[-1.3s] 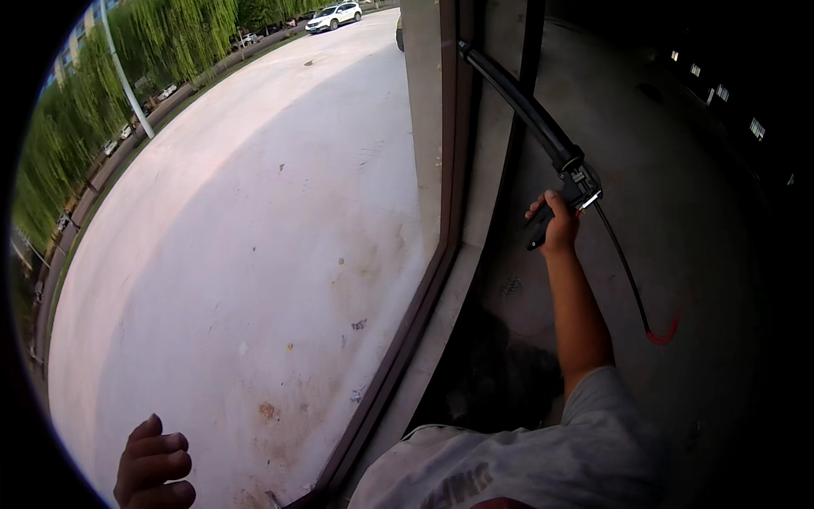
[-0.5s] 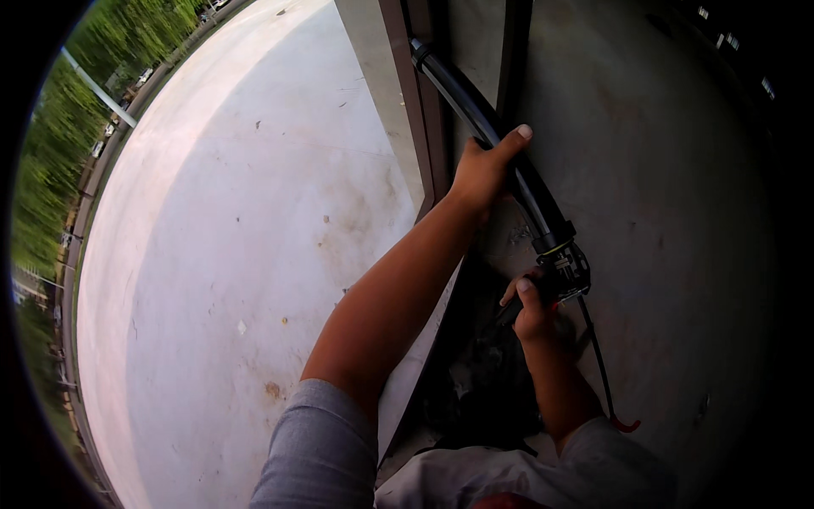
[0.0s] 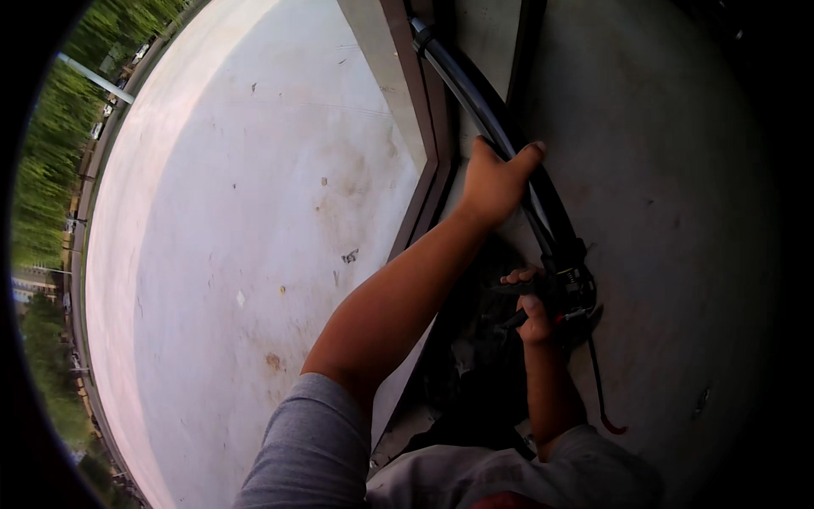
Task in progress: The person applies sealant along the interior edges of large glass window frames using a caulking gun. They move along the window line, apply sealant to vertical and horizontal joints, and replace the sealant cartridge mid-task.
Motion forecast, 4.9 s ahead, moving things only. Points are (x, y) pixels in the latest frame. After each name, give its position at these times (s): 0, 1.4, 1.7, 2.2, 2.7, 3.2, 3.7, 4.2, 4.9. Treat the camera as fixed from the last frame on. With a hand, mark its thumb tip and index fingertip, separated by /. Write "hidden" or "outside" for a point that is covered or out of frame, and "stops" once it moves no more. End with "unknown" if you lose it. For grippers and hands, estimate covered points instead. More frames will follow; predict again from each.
black caulking gun: (547, 211) (533, 254) (546, 229) (546, 229) (545, 229) (540, 321) (518, 454) (557, 443) (538, 331)
left hand: (538, 144)/(510, 148) (514, 216)/(515, 230) (520, 195)/(523, 210) (518, 196)/(521, 211) (517, 198)/(518, 213) (492, 318)/(506, 325) (471, 440)/(494, 441) (367, 498)/(364, 498) outside
right hand: (527, 299)/(524, 273) (536, 303)/(528, 286) (557, 275)/(545, 264) (565, 264)/(550, 264) (607, 261)/(566, 255) (622, 319)/(587, 339) (548, 505)/(544, 490) (561, 477)/(562, 481) (538, 347)/(540, 356)

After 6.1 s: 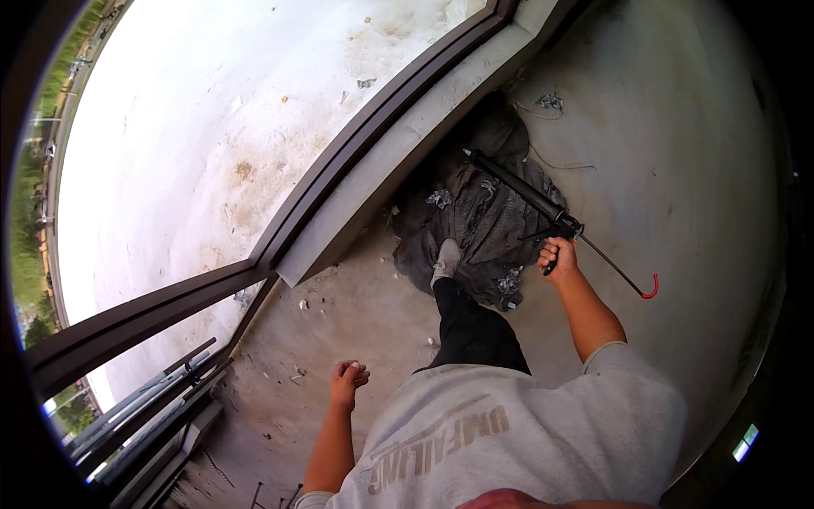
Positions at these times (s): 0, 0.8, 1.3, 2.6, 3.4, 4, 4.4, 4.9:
black caulking gun: (534, 199) (363, 425) (358, 432) (265, 487) outside outside outside outside
left hand: (355, 364)/(356, 363) (349, 491)/(348, 480) (338, 479)/(338, 467) (268, 496)/(264, 485) outside outside outside outside
right hand: (550, 237)/(554, 243) (457, 364)/(469, 373) (402, 376)/(429, 379) (261, 471)/(252, 458) (250, 498)/(247, 497) outside outside outside

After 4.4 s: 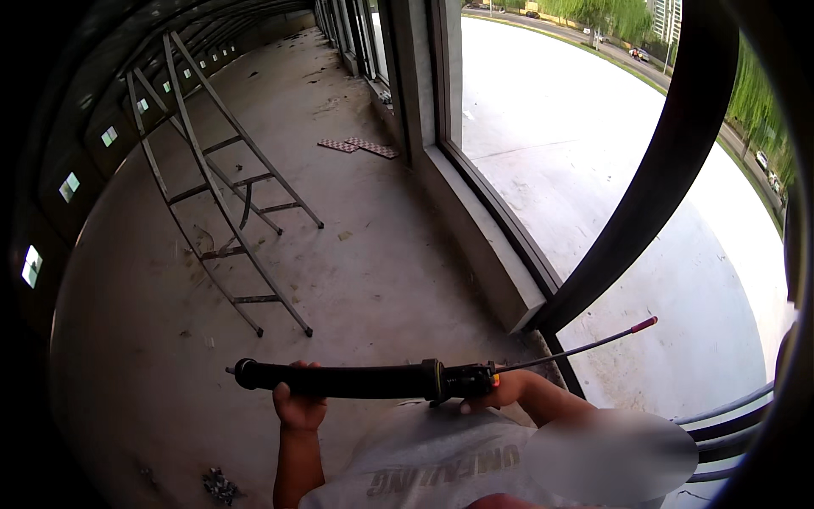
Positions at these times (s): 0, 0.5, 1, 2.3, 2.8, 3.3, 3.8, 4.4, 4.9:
black caulking gun: (382, 380) (355, 224) (390, 123) outside outside outside outside outside outside
left hand: (280, 386)/(298, 361) (274, 231)/(292, 218) (343, 105)/(361, 107) (425, 15)/(416, 4) (434, 21)/(427, 9) stops
right hand: (463, 413)/(439, 393) (421, 249)/(404, 235) (436, 166)/(427, 153) outside outside outside outside outside outside

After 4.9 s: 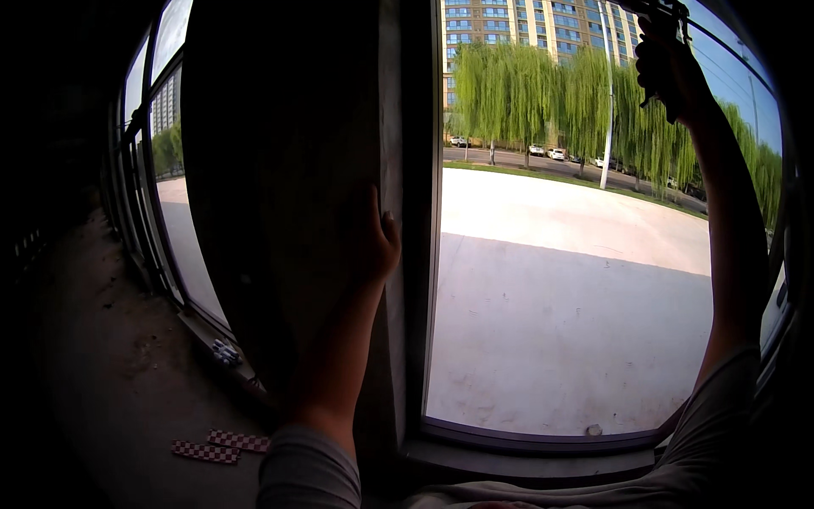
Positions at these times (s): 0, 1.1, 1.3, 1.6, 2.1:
black caulking gun: (646, 8) (617, 137) (623, 148) (610, 204) (569, 329)
left hand: (386, 217)/(370, 187) (513, 78)/(518, 89) (520, 84)/(525, 94) (521, 130)/(525, 143) (520, 249)/(520, 258)
right hand: (642, 25)/(641, 43) (660, 218)/(652, 236) (664, 233)/(647, 222) (644, 294)/(641, 274) (592, 421)/(592, 415)

